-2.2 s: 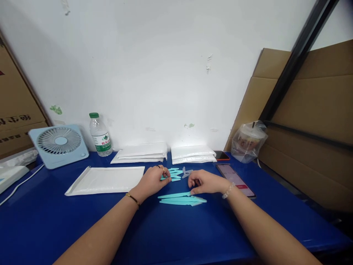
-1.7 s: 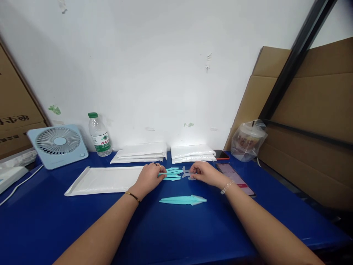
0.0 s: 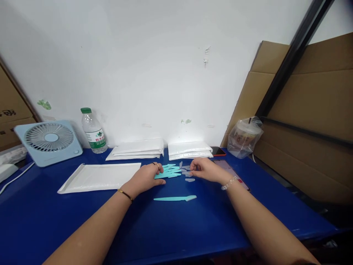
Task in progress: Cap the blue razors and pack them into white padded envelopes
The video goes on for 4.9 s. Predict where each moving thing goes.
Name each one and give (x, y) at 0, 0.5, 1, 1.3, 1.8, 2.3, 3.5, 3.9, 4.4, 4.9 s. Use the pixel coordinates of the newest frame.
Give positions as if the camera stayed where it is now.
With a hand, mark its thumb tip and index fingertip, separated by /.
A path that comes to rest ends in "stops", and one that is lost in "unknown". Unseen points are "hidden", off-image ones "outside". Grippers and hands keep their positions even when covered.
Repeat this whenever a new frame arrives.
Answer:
blue razor: (175, 199) (175, 185) (169, 164) hidden hidden hidden hidden hidden hidden hidden
blue razor: hidden hidden (170, 185) (170, 185) (174, 181) (170, 195) stops
blue razor: hidden hidden hidden hidden hidden (174, 181) (172, 174) (172, 187) stops
left hand: (166, 181)/(163, 177) (169, 186)/(164, 187) (165, 166)/(166, 174) (166, 170)/(164, 176) (173, 183)/(168, 189) (166, 183)/(163, 185) (165, 180)/(161, 182) (163, 179)/(163, 176) (159, 176)/(158, 178) (164, 177)/(162, 178)
right hand: (191, 176)/(192, 175) (189, 186)/(192, 185) (187, 165)/(185, 165) (188, 161)/(188, 164) (183, 170)/(184, 174) (195, 181)/(193, 181) (188, 177)/(188, 174) (191, 176)/(189, 174) (190, 176)/(188, 176) (185, 178)/(184, 177)

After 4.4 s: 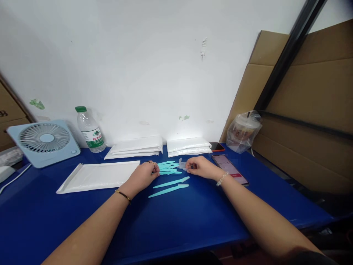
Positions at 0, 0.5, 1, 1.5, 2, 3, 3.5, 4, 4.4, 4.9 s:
left hand: (159, 173)/(157, 175) (163, 174)/(161, 174) (157, 173)/(159, 175) (160, 175)/(158, 178) (164, 174)/(161, 176) (160, 172)/(161, 171) (160, 173)/(158, 177) (160, 173)/(158, 177) (166, 174)/(163, 177) (159, 169)/(156, 173)
right hand: (189, 171)/(188, 171) (184, 173)/(183, 172) (194, 173)/(193, 171) (188, 165)/(186, 167) (183, 171)/(182, 169) (188, 168)/(186, 167) (185, 172)/(185, 172) (183, 172)/(184, 173) (181, 174)/(180, 175) (185, 167)/(184, 168)

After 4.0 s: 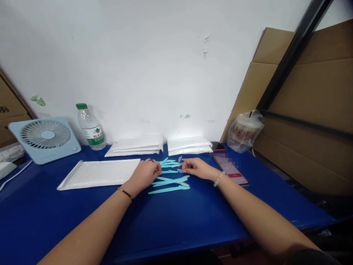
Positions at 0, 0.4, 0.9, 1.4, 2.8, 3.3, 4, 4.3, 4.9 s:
left hand: (160, 171)/(158, 175) (166, 173)/(163, 176) (159, 167)/(156, 171) (158, 166)/(155, 171) (160, 166)/(159, 170) (163, 167)/(161, 171) (160, 171)/(158, 174) (159, 171)/(158, 174) (162, 165)/(164, 166)
right hand: (183, 171)/(184, 172) (181, 173)/(180, 174) (185, 166)/(184, 167) (189, 165)/(188, 168) (190, 165)/(188, 167) (187, 168)/(186, 170) (186, 164)/(179, 161) (185, 164)/(175, 159) (183, 163)/(180, 162)

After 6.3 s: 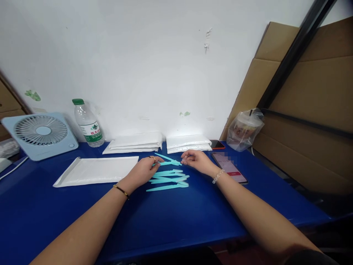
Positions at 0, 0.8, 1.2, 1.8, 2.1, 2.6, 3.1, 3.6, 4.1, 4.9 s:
blue razor: hidden (169, 159) (169, 159) (170, 166) (171, 171) (171, 171) (171, 171) (171, 171) hidden hidden
clear razor cap: hidden hidden hidden hidden (190, 163) (189, 164) (184, 158) (181, 157) (179, 162) hidden
left hand: (161, 163)/(164, 162) (160, 161)/(163, 159) (160, 161)/(164, 160) (164, 167)/(166, 167) (160, 163)/(162, 161) (157, 164)/(156, 166) (157, 162)/(156, 163) (158, 162)/(157, 163) (161, 165)/(160, 167) (161, 165)/(164, 162)
right hand: (184, 162)/(183, 158) (185, 157)/(182, 155) (184, 157)/(182, 157) (182, 163)/(180, 163) (195, 163)/(197, 164) (193, 165)/(194, 165) (187, 156)/(187, 156) (185, 155)/(186, 157) (181, 160)/(183, 162) (180, 163)/(179, 164)

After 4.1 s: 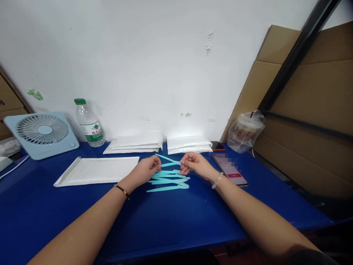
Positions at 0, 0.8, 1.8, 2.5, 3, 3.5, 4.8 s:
blue razor: (168, 159) (169, 164) (167, 159) (172, 162) (171, 161) (171, 166) hidden
clear razor cap: hidden hidden (186, 155) (185, 157) (184, 158) (178, 164) hidden
left hand: (161, 166)/(160, 167) (162, 165)/(164, 163) (163, 162)/(161, 166) (165, 163)/(159, 173) (164, 162)/(158, 173) (166, 165)/(160, 176) (172, 178)/(171, 175)
right hand: (181, 161)/(183, 163) (181, 163)/(179, 165) (189, 161)/(185, 157) (188, 159)/(187, 158) (188, 160)/(187, 159) (183, 165)/(181, 167) (181, 177)/(176, 166)

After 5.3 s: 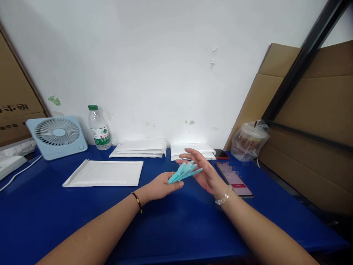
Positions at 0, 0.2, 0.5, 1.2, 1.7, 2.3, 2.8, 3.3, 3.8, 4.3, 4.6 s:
white padded envelope: (105, 173) (105, 173) (105, 173) (103, 172) (122, 181) (157, 185) (165, 183) (174, 214) (171, 214) (153, 211) (119, 226)
bunch of blue razors: (184, 172) (184, 181) (188, 185) (191, 167) (195, 164) (189, 172) (186, 174) (205, 160) (200, 161) (182, 154) hidden
left hand: (185, 184)/(176, 188) (188, 190)/(177, 191) (191, 205)/(185, 205) (143, 180)/(136, 166) (137, 167)/(130, 164) (138, 161)/(138, 158) (147, 153)/(167, 148) (181, 181)/(193, 186) (181, 186)/(194, 195) (164, 186)/(185, 186) (146, 190)/(184, 187)
right hand: (203, 163)/(185, 150) (197, 162)/(180, 160) (176, 199)/(170, 187) (179, 171)/(175, 172) (186, 164)/(189, 175) (180, 173)/(181, 185) (177, 173)/(175, 183) (198, 153)/(194, 163) (191, 155)/(178, 163) (173, 170)/(165, 166) (187, 194)/(164, 173)

